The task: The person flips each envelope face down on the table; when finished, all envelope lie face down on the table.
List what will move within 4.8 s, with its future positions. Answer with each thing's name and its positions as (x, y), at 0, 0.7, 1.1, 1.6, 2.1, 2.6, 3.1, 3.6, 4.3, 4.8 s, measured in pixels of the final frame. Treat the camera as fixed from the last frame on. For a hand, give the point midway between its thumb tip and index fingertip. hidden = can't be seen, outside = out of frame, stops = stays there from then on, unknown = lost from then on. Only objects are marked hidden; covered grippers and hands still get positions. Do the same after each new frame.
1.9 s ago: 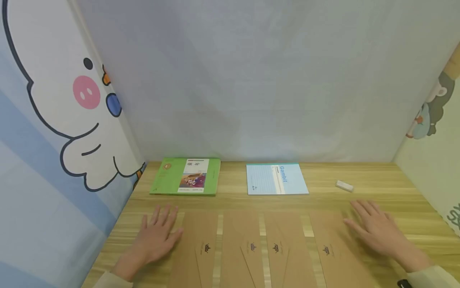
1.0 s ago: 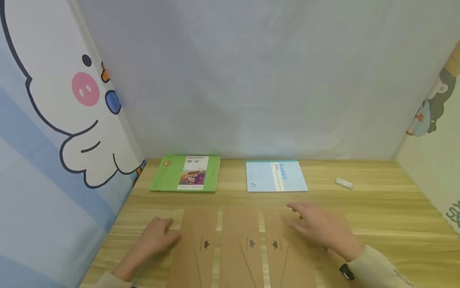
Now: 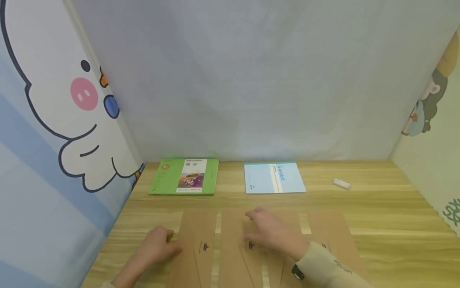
left hand: (176, 240) (177, 241) (177, 242) (182, 238) (182, 237) (180, 232) (176, 226) (180, 223) (186, 218) (193, 219)
right hand: (241, 220) (216, 242) (215, 248) (214, 248) (214, 247) (213, 246) (212, 244) (207, 240) (200, 231) (200, 227)

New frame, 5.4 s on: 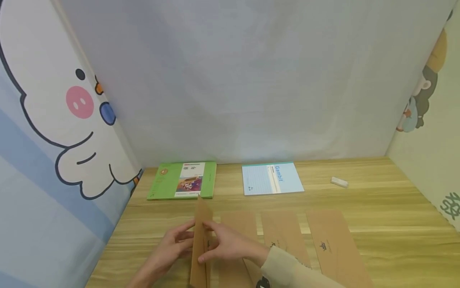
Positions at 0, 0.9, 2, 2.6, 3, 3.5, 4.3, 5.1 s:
left hand: (197, 223) (201, 227) (197, 230) (188, 233) (183, 233) (180, 234) stops
right hand: (199, 232) (200, 227) (205, 228) (210, 229) (209, 230) (209, 232) (212, 244) (212, 247)

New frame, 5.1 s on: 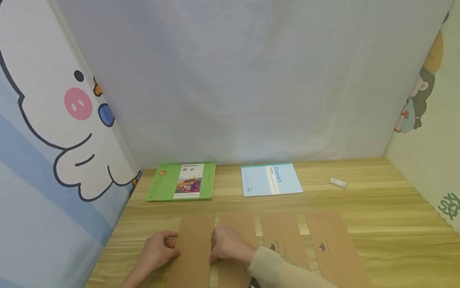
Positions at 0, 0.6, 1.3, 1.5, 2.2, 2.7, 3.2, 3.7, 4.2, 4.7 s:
left hand: (179, 238) (187, 234) (208, 235) (211, 237) (218, 244) (220, 244) (220, 242) (219, 240) (214, 246) (214, 246)
right hand: (211, 248) (215, 236) (234, 231) (239, 231) (253, 239) (253, 243) (252, 243) (252, 244) (249, 245) (244, 237)

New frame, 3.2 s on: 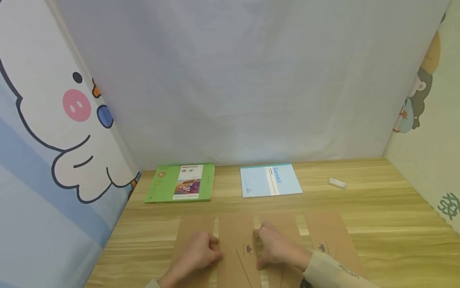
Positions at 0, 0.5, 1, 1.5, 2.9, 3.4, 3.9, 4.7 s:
left hand: (219, 244) (218, 241) (213, 247) (213, 248) (216, 245) (221, 242) (227, 238) (227, 234)
right hand: (251, 244) (251, 246) (249, 246) (243, 238) (250, 229) (249, 228) (245, 224) (238, 224)

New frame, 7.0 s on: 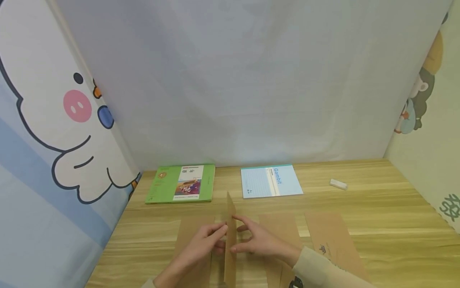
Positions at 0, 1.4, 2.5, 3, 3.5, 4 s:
brown paper envelope: (231, 242) (233, 245) (237, 249) stops
left hand: (225, 220) (217, 222) (219, 234) (220, 235) (219, 237) (218, 245)
right hand: (229, 226) (237, 232) (247, 237) stops

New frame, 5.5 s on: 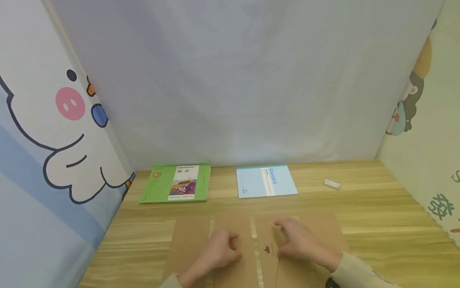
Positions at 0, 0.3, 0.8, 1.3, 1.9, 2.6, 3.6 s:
left hand: (236, 240) (242, 250) (251, 256) (249, 255) (252, 254) (254, 254) (259, 250)
right hand: (270, 233) (279, 233) (286, 235) (289, 246) (287, 243) (286, 238) (291, 229)

